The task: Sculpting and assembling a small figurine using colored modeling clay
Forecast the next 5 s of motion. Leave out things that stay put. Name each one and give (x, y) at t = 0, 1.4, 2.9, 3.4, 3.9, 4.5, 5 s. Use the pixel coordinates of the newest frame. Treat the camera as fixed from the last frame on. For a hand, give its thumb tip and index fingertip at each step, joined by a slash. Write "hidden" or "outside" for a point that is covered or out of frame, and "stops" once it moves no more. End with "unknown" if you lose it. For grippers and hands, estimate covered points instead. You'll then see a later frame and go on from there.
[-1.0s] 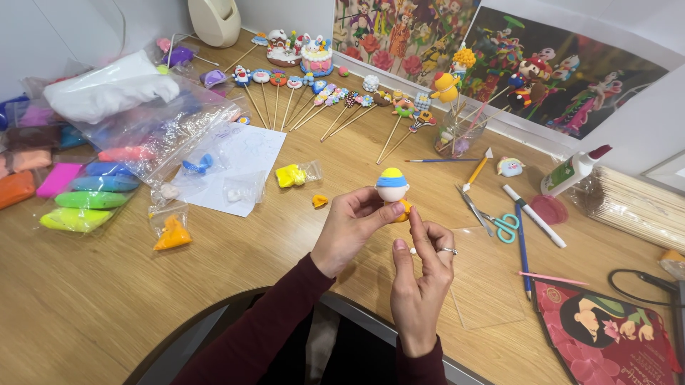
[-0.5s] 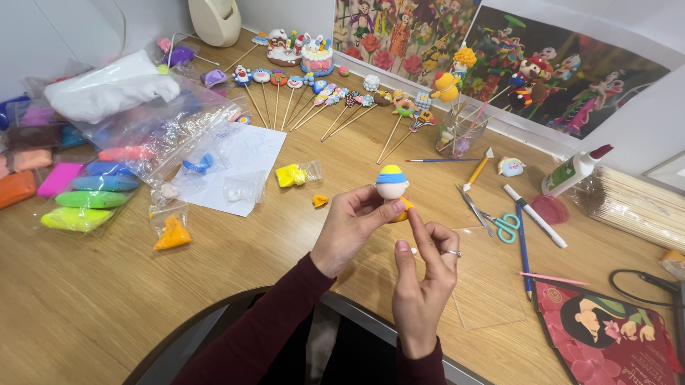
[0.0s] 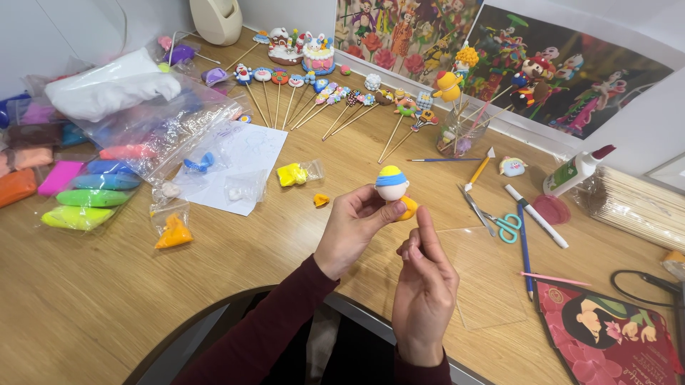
orange clay figurine with blue and yellow hat: (395, 192) (370, 205) (370, 205) (370, 205) (370, 205) (378, 202) (390, 212)
small white clay ball: hidden (405, 255) hidden hidden hidden (414, 235) (416, 229)
left hand: (403, 209)/(402, 195) (398, 254)/(403, 254) (338, 230)/(339, 226) (296, 217)/(303, 211) (357, 218)/(353, 182) (379, 223)/(379, 196) (396, 240)/(393, 207)
right hand: (414, 251)/(424, 213) (405, 259)/(406, 248) (406, 263)/(402, 246) (406, 274)/(400, 255) (414, 276)/(402, 257) (413, 240)/(412, 230) (417, 236)/(417, 222)

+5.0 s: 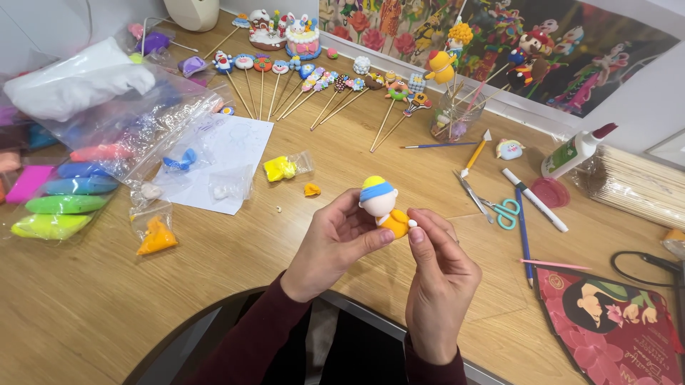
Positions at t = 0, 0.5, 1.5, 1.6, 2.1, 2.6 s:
small white clay ball: (412, 224) (416, 228) (408, 228) (405, 226) (400, 227) (398, 226)
right hand: (413, 231)/(413, 216) (412, 238)/(421, 224) (408, 237)/(410, 225) (406, 235)/(408, 224) (400, 236)/(404, 222) (409, 237)/(415, 220)

